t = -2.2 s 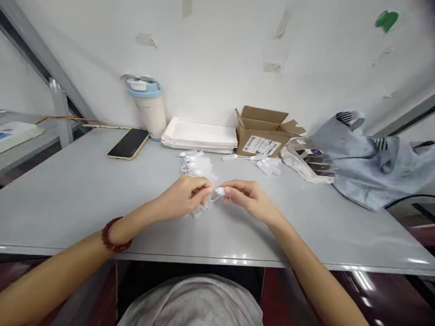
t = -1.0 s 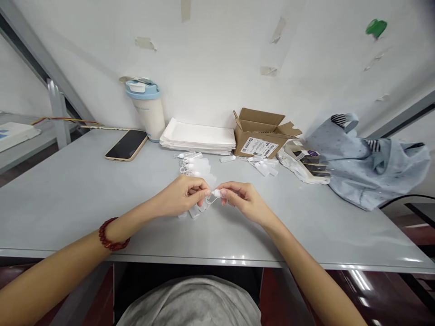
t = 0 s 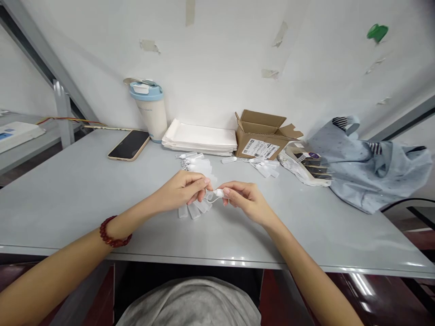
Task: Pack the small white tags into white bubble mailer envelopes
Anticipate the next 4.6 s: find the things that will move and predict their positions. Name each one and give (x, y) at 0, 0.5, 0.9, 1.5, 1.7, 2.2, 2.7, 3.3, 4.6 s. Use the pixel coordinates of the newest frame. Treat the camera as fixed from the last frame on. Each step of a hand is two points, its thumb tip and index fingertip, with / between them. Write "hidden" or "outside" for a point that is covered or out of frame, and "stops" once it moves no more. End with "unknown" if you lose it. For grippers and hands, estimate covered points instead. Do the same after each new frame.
small white tag with loop: (222, 194) (220, 194) (220, 195) (214, 191) (205, 192) (202, 198) (202, 198) (202, 198) hidden
small white tag with loop: hidden hidden hidden hidden (261, 168) (259, 170) (254, 169) (230, 185) (227, 189)
left hand: (210, 180)/(206, 197) (211, 193)/(206, 202) (212, 194)/(207, 203) (202, 189)/(190, 198) (193, 186)/(181, 194) (191, 184)/(177, 194) (194, 178)/(179, 190) (209, 180)/(207, 188) (209, 180)/(202, 193)
right hand: (224, 189)/(216, 193) (221, 192)/(213, 195) (221, 192)/(214, 197) (242, 174)/(241, 171) (256, 170)/(255, 164) (255, 176)/(254, 171) (251, 173)/(252, 174) (231, 190)/(233, 183) (225, 195)/(227, 187)

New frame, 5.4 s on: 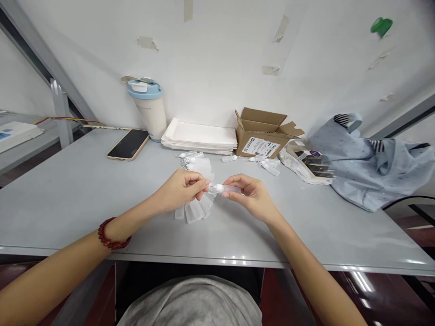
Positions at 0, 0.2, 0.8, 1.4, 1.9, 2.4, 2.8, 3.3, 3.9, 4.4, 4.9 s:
small white tag with loop: (226, 188) (226, 188) (226, 189) (226, 190) (224, 194) (223, 192) (205, 185) (204, 191) (204, 191) hidden hidden
small white tag with loop: hidden hidden hidden hidden hidden hidden hidden (264, 167) (255, 171) (230, 184) (230, 185)
left hand: (211, 181)/(205, 195) (212, 182)/(205, 195) (212, 182)/(205, 197) (213, 189)/(207, 198) (212, 193)/(207, 203) (208, 190)/(202, 201) (192, 177)/(181, 189) (191, 175)/(182, 186) (192, 164)/(187, 177) (208, 179)/(209, 178) (208, 186)/(210, 187)
right hand: (223, 195)/(224, 187) (222, 194)/(224, 187) (222, 195)/(222, 188) (221, 197)/(221, 189) (218, 199)/(220, 192) (217, 200)/(218, 192) (251, 169)/(248, 168) (258, 176)/(257, 168) (253, 174)/(251, 169) (232, 187)/(228, 181) (230, 189)/(227, 184)

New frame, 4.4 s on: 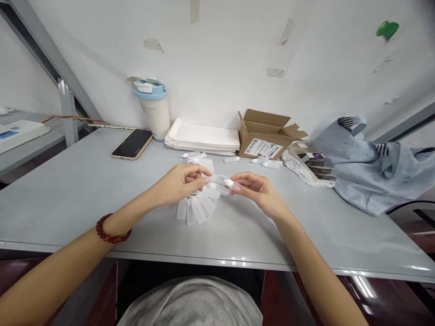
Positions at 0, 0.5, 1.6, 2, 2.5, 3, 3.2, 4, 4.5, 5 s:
small white tag with loop: (233, 185) (233, 186) (231, 191) (229, 192) (226, 195) (226, 195) (229, 190) (227, 194) (213, 182) (208, 185)
left hand: (211, 180)/(212, 179) (211, 186)/(212, 188) (213, 189)/(213, 195) (211, 191)/(212, 196) (210, 194)/(211, 202) (211, 194)/(211, 202) (211, 191)/(213, 192) (210, 194)/(211, 200) (197, 177)/(196, 182) (194, 181)/(180, 191)
right hand: (235, 188)/(231, 182) (233, 190)/(229, 185) (231, 193)/(226, 190) (228, 194)/(223, 192) (226, 195)/(221, 193) (224, 196)/(220, 194) (228, 193)/(223, 189) (225, 196)/(220, 193) (234, 179)/(232, 172) (241, 165)/(231, 154)

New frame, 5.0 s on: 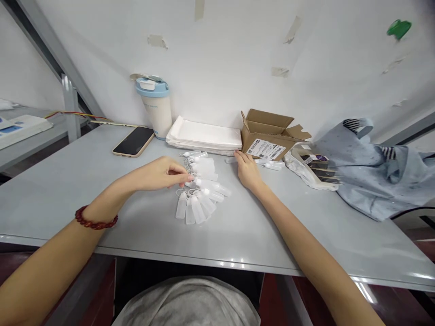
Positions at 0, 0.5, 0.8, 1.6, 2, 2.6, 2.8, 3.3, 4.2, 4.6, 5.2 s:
small white tag with loop: (232, 160) (238, 164) (242, 164) (231, 169) (228, 172) (228, 174) (228, 177) (227, 181) (227, 181) (224, 183) (223, 185)
left hand: (193, 180)/(179, 189) (194, 166)/(183, 179) (196, 166)/(187, 179) (205, 176)/(205, 180) (207, 172)/(206, 179) (208, 177)/(204, 187) (208, 179)/(204, 189) (208, 184)/(206, 191) (209, 181)/(204, 195) (210, 184)/(203, 195) (210, 185)/(202, 197)
right hand: (242, 164)/(232, 154) (243, 172)/(231, 168) (245, 169)/(239, 164) (236, 171)/(237, 167) (235, 174)/(236, 170) (236, 177)/(230, 172) (235, 180)/(230, 175) (233, 184)/(228, 178) (231, 186)/(224, 180) (229, 186)/(224, 178) (226, 189)/(221, 181)

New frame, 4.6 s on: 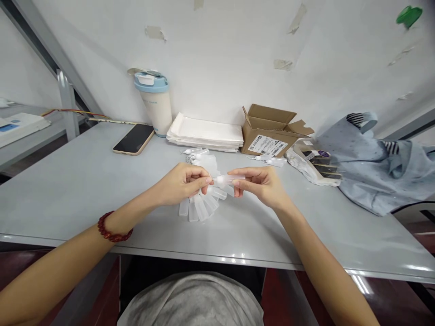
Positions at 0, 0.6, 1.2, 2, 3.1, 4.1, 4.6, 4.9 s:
small white tag with loop: (228, 180) (227, 182) (205, 143) (196, 149) stops
small white tag with loop: hidden hidden hidden (261, 159) (241, 170) (231, 175) stops
left hand: (213, 182)/(206, 193) (213, 183)/(205, 194) (192, 149)/(191, 159) (184, 153)/(184, 147) (205, 166)/(207, 159) (210, 172)/(213, 174) (210, 173)/(214, 176) (210, 175)/(214, 178)
right hand: (233, 184)/(227, 176) (229, 186)/(224, 178) (250, 161)/(248, 155) (267, 165)/(261, 157) (240, 171)/(234, 163) (232, 179)/(223, 170) (231, 181)/(224, 173) (231, 182)/(221, 173)

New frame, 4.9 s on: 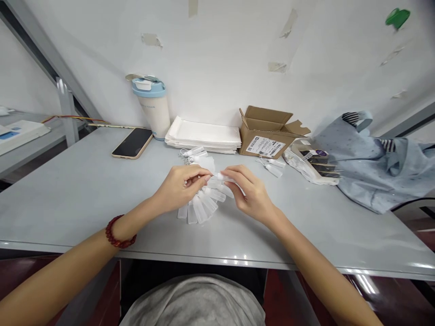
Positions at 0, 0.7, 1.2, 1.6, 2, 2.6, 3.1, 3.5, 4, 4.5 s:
small white tag with loop: (227, 178) (225, 182) (225, 180) (225, 184) (226, 182) (224, 184) (193, 144) (198, 150) stops
small white tag with loop: hidden hidden hidden hidden hidden hidden hidden (268, 166) (266, 167) (239, 176)
left hand: (208, 177)/(212, 180) (210, 183)/(214, 185) (210, 180)/(213, 183) (212, 185)/(215, 189) (211, 175)/(213, 183) (214, 183)/(210, 190) (182, 146)/(180, 152) (186, 154)/(187, 156) (181, 151)/(183, 149) (200, 165)/(202, 163)
right hand: (229, 183)/(219, 175) (230, 185)/(215, 178) (233, 183)/(218, 178) (234, 186)/(219, 182) (232, 183)/(219, 178) (228, 186)/(216, 182) (255, 167)/(252, 159) (266, 169)/(267, 163) (265, 170)/(262, 167) (237, 177)/(235, 171)

